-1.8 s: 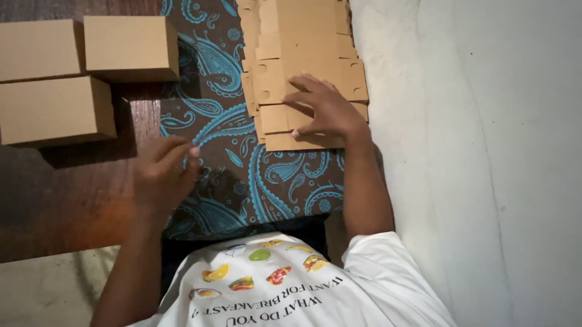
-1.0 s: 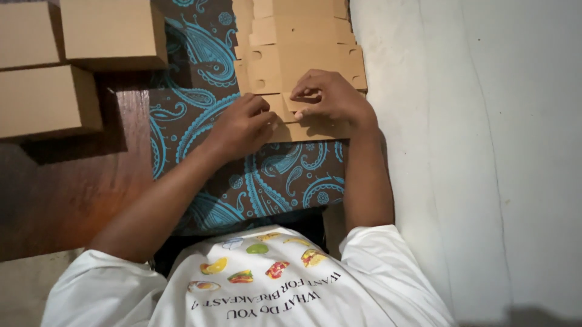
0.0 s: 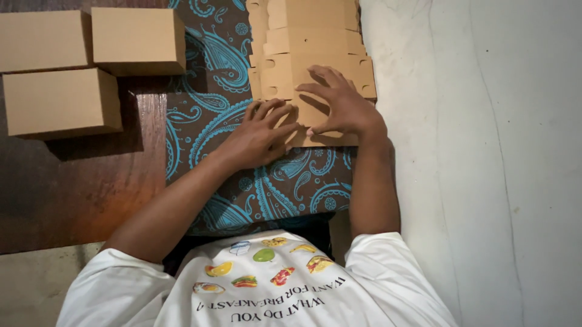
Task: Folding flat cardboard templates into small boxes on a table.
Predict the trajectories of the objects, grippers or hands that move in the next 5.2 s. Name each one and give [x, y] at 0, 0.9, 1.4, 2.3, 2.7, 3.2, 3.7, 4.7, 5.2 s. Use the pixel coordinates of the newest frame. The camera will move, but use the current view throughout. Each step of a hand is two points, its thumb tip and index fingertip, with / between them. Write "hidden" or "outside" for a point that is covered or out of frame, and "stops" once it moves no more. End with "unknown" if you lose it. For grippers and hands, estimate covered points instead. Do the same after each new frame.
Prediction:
left hand: [288, 146]/[300, 127] [287, 138]/[289, 118] [278, 114]/[271, 92] [285, 122]/[286, 80] [283, 122]/[286, 88] [280, 119]/[284, 88] [282, 118]/[281, 89] [284, 111]/[281, 94] [283, 111]/[279, 95]
right hand: [308, 136]/[297, 91] [296, 144]/[288, 94] [307, 104]/[313, 74] [283, 86]/[284, 69] [282, 92]/[282, 80] [282, 93]/[283, 86] [290, 81]/[285, 80] [298, 76]/[296, 75] [306, 72]/[304, 71]

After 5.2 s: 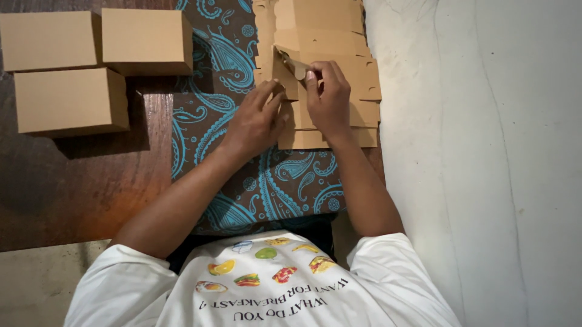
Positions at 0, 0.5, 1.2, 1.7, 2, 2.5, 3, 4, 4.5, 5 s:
brown cardboard box template: [326, 51] [326, 54] [325, 57] [353, 48] [380, 50] [300, 62] [289, 64] [270, 66] [260, 62] [263, 60]
left hand: [288, 112]/[284, 95] [282, 110]/[283, 87] [281, 92]/[272, 68] [288, 107]/[289, 79] [287, 109]/[291, 83] [290, 121]/[285, 78] [287, 110]/[292, 85] [232, 72]/[219, 63] [234, 75]/[229, 82] [226, 70]/[236, 80]
right hand: [312, 72]/[309, 71] [308, 77]/[305, 76] [308, 86]/[297, 78] [385, 60]/[383, 46] [428, 49]/[422, 31] [272, 54]/[259, 40] unknown

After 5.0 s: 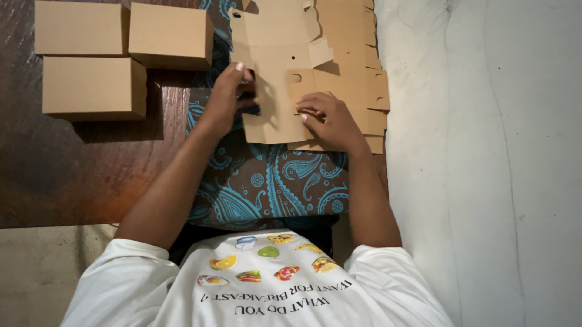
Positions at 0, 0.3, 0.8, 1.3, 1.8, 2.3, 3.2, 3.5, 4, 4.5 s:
brown cardboard box template: [278, 62] [285, 63] [282, 64] [282, 63] [282, 59] [282, 62] [286, 73] [283, 69] stops
left hand: [242, 68]/[251, 79] [262, 104]/[274, 102] [245, 116]/[261, 113] [242, 107]/[255, 102] [249, 120]/[236, 103] [261, 128]/[268, 123] [259, 139]/[265, 112] [260, 133]/[263, 110] [256, 118]/[260, 105] [254, 117]/[258, 105]
right hand: [302, 116]/[296, 107] [296, 124]/[293, 110] [304, 151]/[296, 129] [307, 128]/[299, 122] [306, 124]/[298, 119] [308, 131]/[295, 120] [300, 143]/[295, 118] [298, 132]/[293, 113] [305, 117]/[305, 108] [302, 114]/[305, 103]

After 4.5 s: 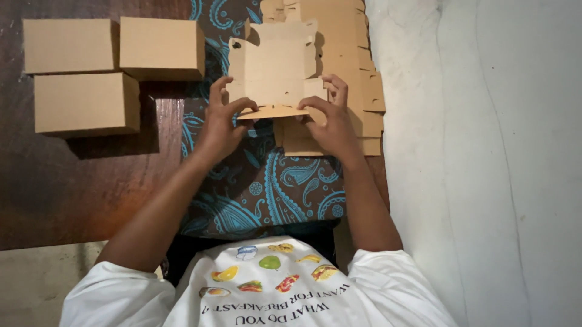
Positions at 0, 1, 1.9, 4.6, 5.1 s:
left hand: [251, 124]/[253, 112] [258, 116]/[253, 96] [256, 126]/[263, 105] unknown
right hand: [299, 119]/[301, 109] [311, 117]/[296, 103] [315, 120]/[301, 108] [315, 116]/[307, 107] [317, 114]/[308, 105]

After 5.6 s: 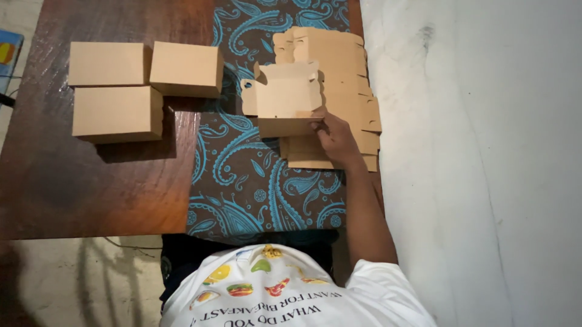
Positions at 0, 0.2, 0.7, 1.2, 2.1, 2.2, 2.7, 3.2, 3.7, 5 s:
brown cardboard box template: [285, 100] [285, 102] [288, 106] [283, 114] [279, 112] [282, 109] [283, 110] [285, 113] [286, 112] [282, 116]
left hand: [45, 196]/[43, 177] [190, 173]/[185, 148] [260, 130]/[259, 117] [262, 128]/[253, 121] [257, 122]/[257, 107] [258, 117]/[257, 105] [271, 113]/[267, 108] [271, 115]/[266, 84] [271, 113]/[269, 88] [271, 118]/[263, 95]
right hand: [319, 129]/[309, 118] [315, 131]/[308, 126] [309, 130]/[307, 124] [304, 125]/[304, 108] [297, 129]/[312, 131] [298, 127]/[312, 125] [297, 116]/[301, 106] [296, 117]/[297, 94] [303, 99]/[314, 76] [299, 91]/[294, 84]

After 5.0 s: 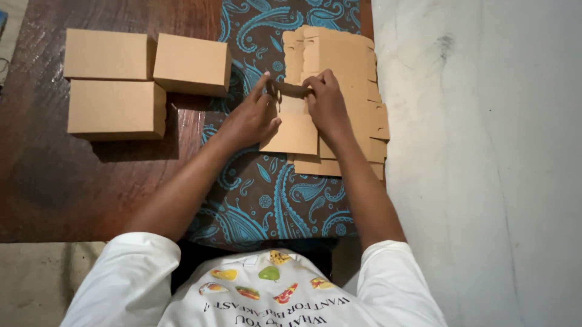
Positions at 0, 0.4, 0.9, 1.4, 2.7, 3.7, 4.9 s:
brown cardboard box template: [292, 120] [294, 120] [293, 122] [294, 119] [294, 128] [293, 127] [308, 117]
left hand: [281, 122]/[274, 98] [284, 123]/[277, 91] [281, 123]/[276, 101] [287, 125]/[277, 93] [286, 123]/[282, 104] [286, 123]/[286, 103] [298, 139]/[293, 140]
right hand: [311, 96]/[306, 89] [311, 95]/[308, 82] [313, 100]/[310, 95] [316, 102]/[316, 85] [311, 117]/[310, 107] [298, 122]/[304, 105] [336, 111]/[333, 101]

